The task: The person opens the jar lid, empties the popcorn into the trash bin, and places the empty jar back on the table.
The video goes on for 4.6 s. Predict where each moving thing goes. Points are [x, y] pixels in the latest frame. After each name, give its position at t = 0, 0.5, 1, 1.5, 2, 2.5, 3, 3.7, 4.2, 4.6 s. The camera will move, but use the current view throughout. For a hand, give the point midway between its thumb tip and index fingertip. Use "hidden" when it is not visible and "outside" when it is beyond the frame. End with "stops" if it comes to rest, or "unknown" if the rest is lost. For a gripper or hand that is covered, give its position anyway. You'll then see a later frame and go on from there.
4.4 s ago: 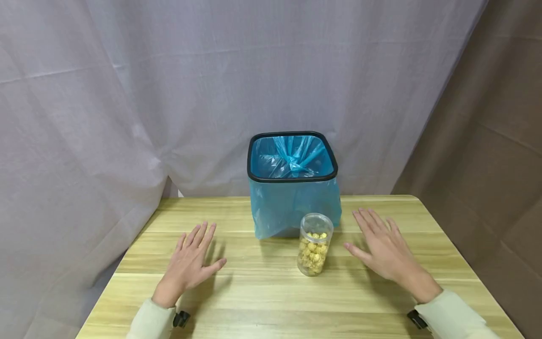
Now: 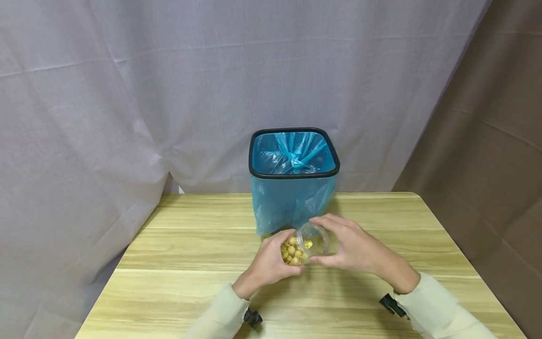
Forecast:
clear plastic jar: [296, 250] [281, 254] [272, 257] [273, 256] [273, 259] stops
clear round jar lid: [313, 239] [304, 245] [297, 250] [296, 250] [296, 253] [294, 248] [293, 245] [292, 249] stops
yellow popcorn: [292, 252] [278, 255] [270, 258] stops
left hand: [311, 248] [295, 253] [287, 259] [287, 257] [289, 264] stops
right hand: [319, 240] [307, 245] [302, 251] [301, 251] [303, 253] [301, 245] [296, 245] [298, 247] stops

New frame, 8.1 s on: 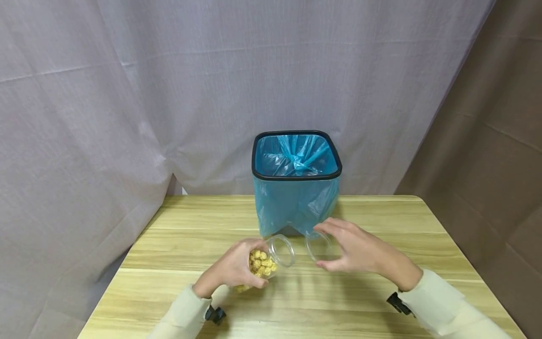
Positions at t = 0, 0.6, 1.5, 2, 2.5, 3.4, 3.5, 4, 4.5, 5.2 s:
clear plastic jar: [263, 263] [253, 262] [248, 261] [229, 255] [208, 237] [206, 193] [209, 185] [220, 168] [226, 160] [233, 149]
clear round jar lid: [319, 248] [331, 260] [333, 277] stops
yellow popcorn: [261, 265] [251, 263] [246, 263] [226, 256] [205, 239] [202, 196] [205, 189] [218, 170] [223, 163] [231, 155]
left hand: [277, 268] [269, 266] [264, 265] [246, 258] [224, 240] [219, 200] [221, 193] [231, 173] [237, 167] [240, 157]
right hand: [322, 246] [333, 258] [337, 274] [344, 252] [359, 207] [343, 156] unknown

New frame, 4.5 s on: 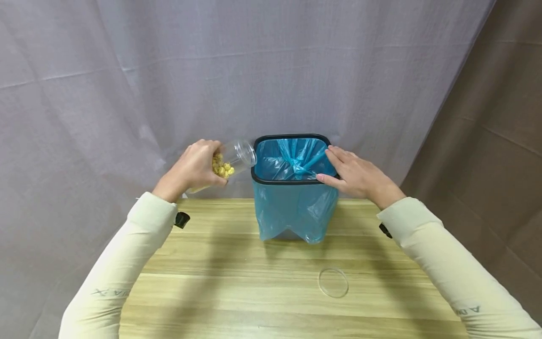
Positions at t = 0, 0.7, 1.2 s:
clear plastic jar: [224, 164] [231, 153] [234, 150]
yellow popcorn: [221, 167] [228, 158] [235, 158]
left hand: [235, 170] [238, 160] [241, 156]

